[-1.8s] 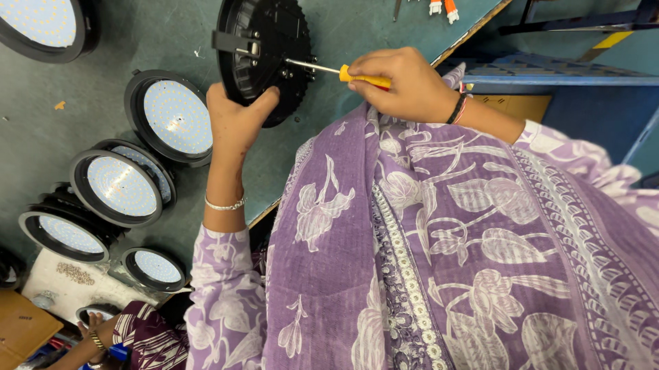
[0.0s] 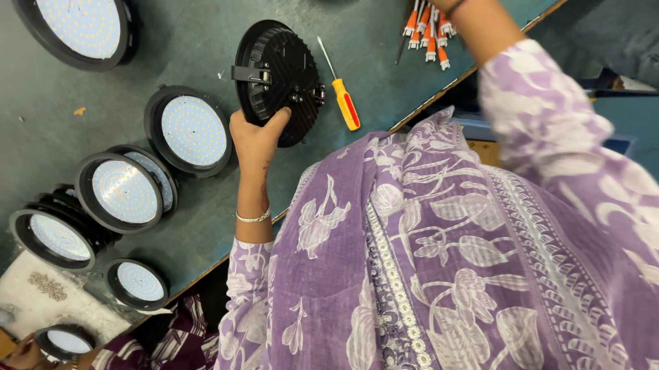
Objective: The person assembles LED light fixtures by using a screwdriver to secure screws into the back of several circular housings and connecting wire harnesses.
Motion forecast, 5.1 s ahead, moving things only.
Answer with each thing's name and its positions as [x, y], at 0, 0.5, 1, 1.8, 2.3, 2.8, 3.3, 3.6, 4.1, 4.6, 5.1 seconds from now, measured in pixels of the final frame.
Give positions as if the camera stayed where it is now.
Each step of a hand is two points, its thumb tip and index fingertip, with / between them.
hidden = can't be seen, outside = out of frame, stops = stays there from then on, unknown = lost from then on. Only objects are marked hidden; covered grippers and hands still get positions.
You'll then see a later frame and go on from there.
yellow-handled screwdriver: [339, 86] [339, 86] [339, 86] [339, 86] [339, 86] [339, 86] [339, 86] [339, 86] [339, 86] [339, 86] [299, 73]
round black LED fixture: [280, 82] [275, 87] [270, 89] [264, 89] [265, 90] [264, 92] [265, 93] [269, 86] outside outside outside
white wire with orange connector: hidden hidden [370, 27] [329, 60] [329, 58] [333, 75] [329, 78] [329, 78] [311, 12] hidden hidden
left hand: [286, 110]/[280, 109] [285, 113]/[279, 108] [283, 115]/[278, 116] [277, 114]/[273, 113] [278, 115]/[274, 113] [277, 116]/[275, 115] [281, 116]/[277, 112] [286, 108]/[282, 108] outside [249, 52]/[224, 2] [228, 135]/[212, 131]

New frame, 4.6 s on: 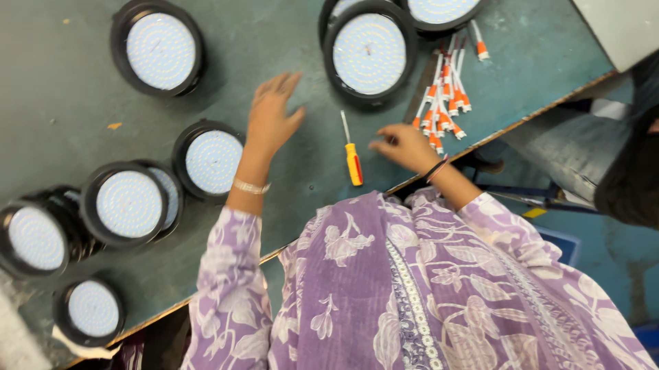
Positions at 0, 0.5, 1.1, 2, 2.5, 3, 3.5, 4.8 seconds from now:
yellow-handled screwdriver: [351, 150] [362, 142] [356, 164] [335, 165] [331, 163] [364, 157] [371, 129] [371, 129]
round black LED fixture: [212, 161] [222, 144] [304, 148] [302, 151] [307, 149] [273, 141] [322, 149] [319, 147]
left hand: [301, 111]/[297, 73] [251, 167]/[239, 159] [299, 158]/[289, 148] [300, 168]/[297, 169] [299, 169]/[297, 169] [281, 158]/[277, 160] [322, 166]/[317, 165] [319, 164]/[317, 162]
right hand: [375, 146]/[381, 134] [376, 156]/[372, 140] [367, 176]/[367, 166] [361, 178]/[359, 172] [349, 165]/[346, 159] [372, 163]/[368, 162] [442, 101]/[437, 94] [350, 142]/[355, 138]

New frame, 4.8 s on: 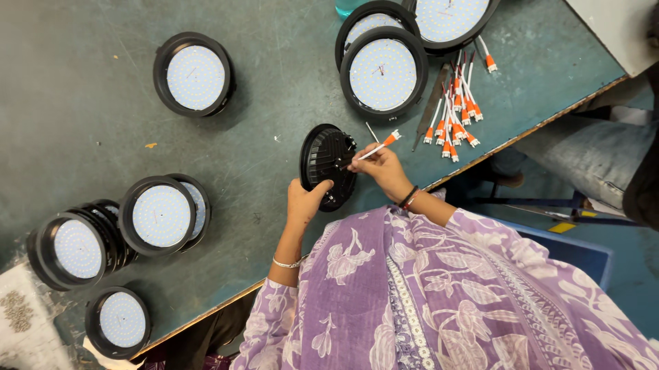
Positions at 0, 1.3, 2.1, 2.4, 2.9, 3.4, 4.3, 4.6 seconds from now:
yellow-handled screwdriver: [373, 134] [373, 134] [373, 134] [373, 134] [371, 161] [380, 169] [345, 180] [342, 186]
round black LED fixture: [328, 166] [331, 170] [328, 169] [329, 166] [303, 96] [304, 81] stops
round black LED fixture: [194, 76] [194, 76] [194, 76] [194, 76] [194, 76] [188, 87] [295, 170] [299, 174]
white wire with orange connector: [377, 149] [380, 159] [369, 161] [369, 159] [332, 122] [333, 105] stops
left hand: [329, 183]/[327, 181] [331, 185]/[330, 184] [330, 182]/[329, 181] [330, 177]/[329, 178] [313, 126]/[309, 102] [239, 107]/[220, 96] [321, 167]/[308, 162] [325, 190]/[318, 168]
right hand: [358, 161]/[363, 156] [351, 167]/[361, 169] [349, 168]/[357, 170] [349, 165]/[356, 166] [384, 177]/[391, 156] [406, 177]/[400, 166] [383, 182]/[378, 175] [383, 188]/[378, 179]

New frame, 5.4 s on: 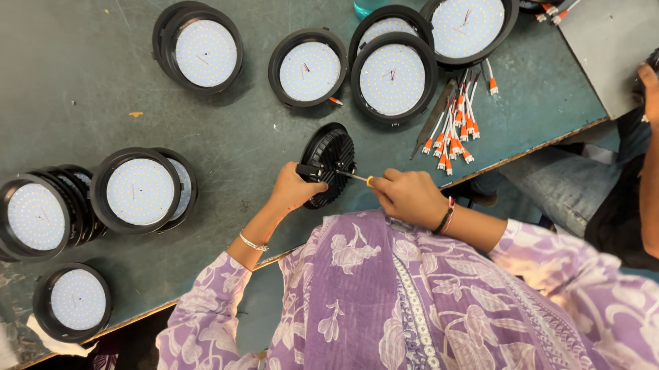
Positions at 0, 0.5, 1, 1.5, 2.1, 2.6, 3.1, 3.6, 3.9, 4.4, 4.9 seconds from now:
yellow-handled screwdriver: [370, 181] [363, 180] [389, 171] [390, 152] stops
white wire with orange connector: hidden hidden hidden hidden hidden [387, 149] [374, 151] [373, 147] [375, 149] [368, 160] [362, 165]
right hand: [375, 192]/[372, 183] [370, 180]/[364, 180] [391, 184]/[389, 179] [457, 118]/[446, 111] [469, 104]/[464, 101] [362, 157]/[360, 155] [350, 160]/[352, 157] [350, 156]/[352, 155] [346, 159]/[351, 157] [347, 161]/[353, 162] [344, 165]/[347, 166]

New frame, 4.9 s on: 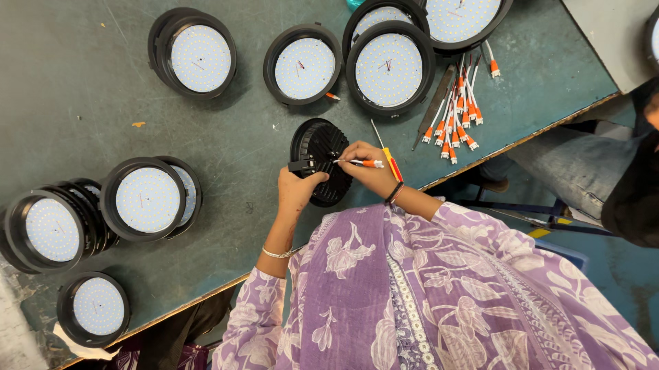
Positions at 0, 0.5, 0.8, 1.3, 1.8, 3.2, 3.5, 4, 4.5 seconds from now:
yellow-handled screwdriver: [387, 152] [387, 152] [387, 152] [387, 152] [387, 152] [387, 152] [387, 152] [376, 155] [375, 172]
round black LED fixture: [320, 161] [320, 146] [292, 60] [299, 62] stops
round black LED fixture: [199, 58] [199, 58] [199, 58] [199, 58] [201, 64] [206, 57] [201, 60] [204, 80] [318, 157]
white wire with orange connector: [361, 162] [358, 151] [323, 97] [316, 95] stops
left hand: [324, 175]/[320, 171] [322, 162]/[316, 158] [298, 91]/[298, 69] [244, 93]/[237, 68] [231, 99]/[217, 79] [231, 92]/[216, 72] [231, 97]/[215, 81] [211, 94]/[199, 93] [317, 157]/[304, 152]
right hand: [341, 164]/[344, 164] [351, 169]/[351, 156] [392, 151]/[392, 146] [391, 148]/[389, 147] [601, 129]/[592, 121] [604, 42]/[591, 48] [564, 50]/[554, 38] [377, 172]/[387, 147] [380, 183]/[377, 171]

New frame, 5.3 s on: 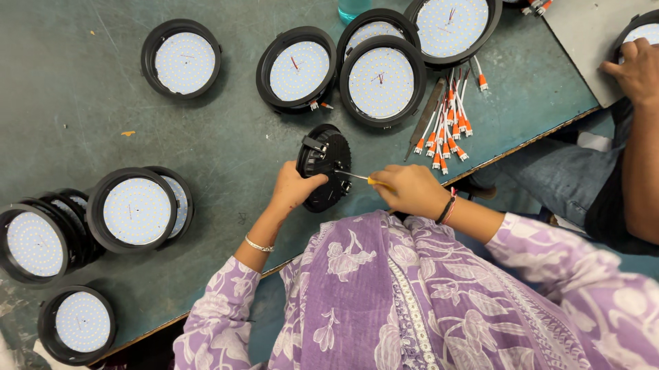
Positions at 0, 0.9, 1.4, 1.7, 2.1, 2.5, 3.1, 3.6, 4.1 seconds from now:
yellow-handled screwdriver: [371, 181] [373, 176] [398, 159] [390, 171] stops
right hand: [378, 189]/[373, 180] [373, 192]/[370, 185] [390, 174]/[391, 168] [434, 128]/[427, 122] [434, 123]/[431, 122] [434, 129]/[431, 128] [432, 127]/[430, 128] [354, 160]/[354, 157] [345, 160]/[349, 157]

